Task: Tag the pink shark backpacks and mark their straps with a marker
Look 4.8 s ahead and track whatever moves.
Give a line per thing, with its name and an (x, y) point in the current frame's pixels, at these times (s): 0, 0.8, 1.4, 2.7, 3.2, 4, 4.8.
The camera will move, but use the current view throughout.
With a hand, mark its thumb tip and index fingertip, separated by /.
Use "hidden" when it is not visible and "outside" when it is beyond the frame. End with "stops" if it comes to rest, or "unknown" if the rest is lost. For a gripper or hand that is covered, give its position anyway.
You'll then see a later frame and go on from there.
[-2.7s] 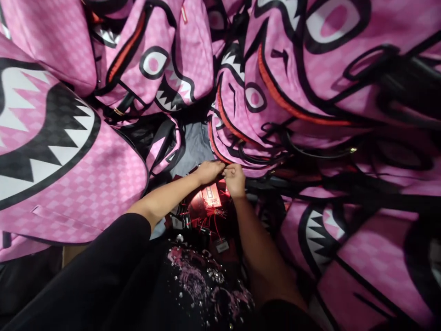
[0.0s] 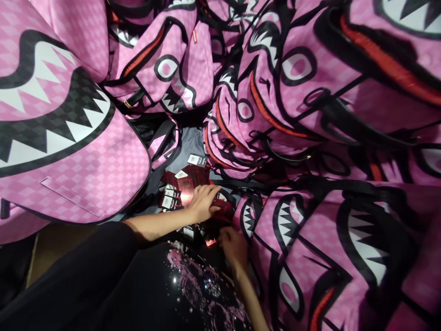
left hand: (219, 205)/(220, 189) (207, 140)/(213, 140) (221, 142)/(222, 143) (216, 144)/(218, 148) (219, 140)/(221, 143) (217, 147)/(218, 148) (216, 147)/(218, 147)

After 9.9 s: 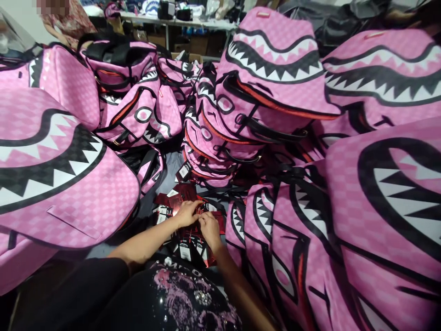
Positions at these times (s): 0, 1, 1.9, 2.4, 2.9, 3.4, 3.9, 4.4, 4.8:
left hand: (199, 215)/(202, 204) (202, 205)/(202, 194) (204, 152)/(211, 149) (214, 151)/(218, 151) (207, 160)/(209, 153) (212, 155)/(215, 155) stops
right hand: (202, 217)/(198, 220) (213, 222)/(211, 228) (219, 153)/(218, 147) (224, 153)/(220, 153) (230, 147)/(227, 147) (222, 147)/(218, 149) (222, 146)/(223, 147) (220, 147)/(217, 148) (219, 151)/(220, 149)

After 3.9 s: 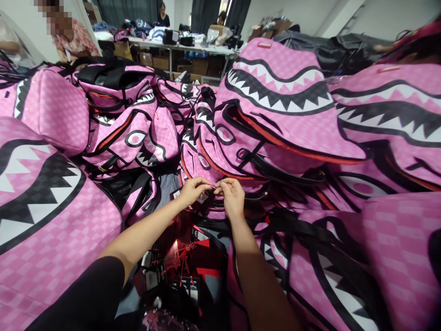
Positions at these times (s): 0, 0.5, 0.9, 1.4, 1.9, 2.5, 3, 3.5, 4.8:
right hand: (221, 182)/(222, 183) (219, 184)/(215, 182) (217, 188)/(219, 185) (217, 191)/(217, 188) (217, 192)/(216, 190) (218, 193)/(216, 190) (216, 192)/(214, 189) (214, 192)/(213, 188) (216, 190)/(218, 187)

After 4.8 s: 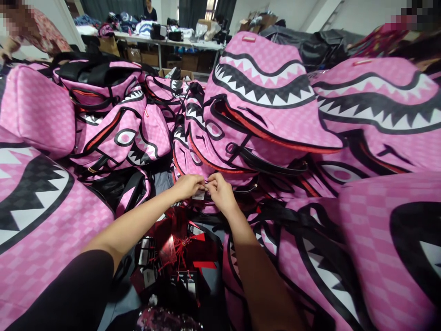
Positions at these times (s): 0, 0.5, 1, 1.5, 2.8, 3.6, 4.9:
dark hang tag with white barcode label: (200, 193) (201, 195) (199, 193) (196, 195) (200, 194) (205, 200) (205, 200)
left hand: (200, 186)/(203, 187) (203, 187)/(204, 187) (204, 187)/(203, 186) (203, 185)/(203, 186) (202, 183)/(203, 186) (182, 210)/(183, 203) (199, 246)/(200, 233)
right hand: (208, 185)/(210, 182) (211, 183)/(207, 180) (211, 183)/(209, 177) (210, 182)/(208, 179) (210, 183)/(209, 180) (195, 251)/(190, 250) (211, 256)/(208, 259)

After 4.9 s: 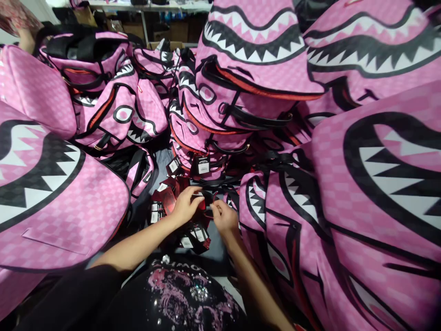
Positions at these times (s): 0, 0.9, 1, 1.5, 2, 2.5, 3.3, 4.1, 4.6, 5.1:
dark hang tag with white barcode label: (205, 201) (190, 143) (192, 143) (200, 141) (205, 137) (213, 142) (214, 128) (210, 132) stops
left hand: (201, 197)/(202, 188) (202, 114)/(206, 109) (204, 113)/(210, 111) (221, 115)/(224, 115) (211, 124)/(213, 118) (214, 132)/(218, 128) (221, 118)/(225, 117) (213, 120)/(218, 121) (209, 119)/(214, 124) (209, 120)/(213, 123)
right hand: (213, 205)/(211, 209) (223, 116)/(223, 104) (228, 115)/(228, 105) (238, 109)/(233, 111) (244, 97)/(244, 99) (245, 99)/(245, 102) (231, 105)/(231, 109) (222, 116)/(220, 121) stops

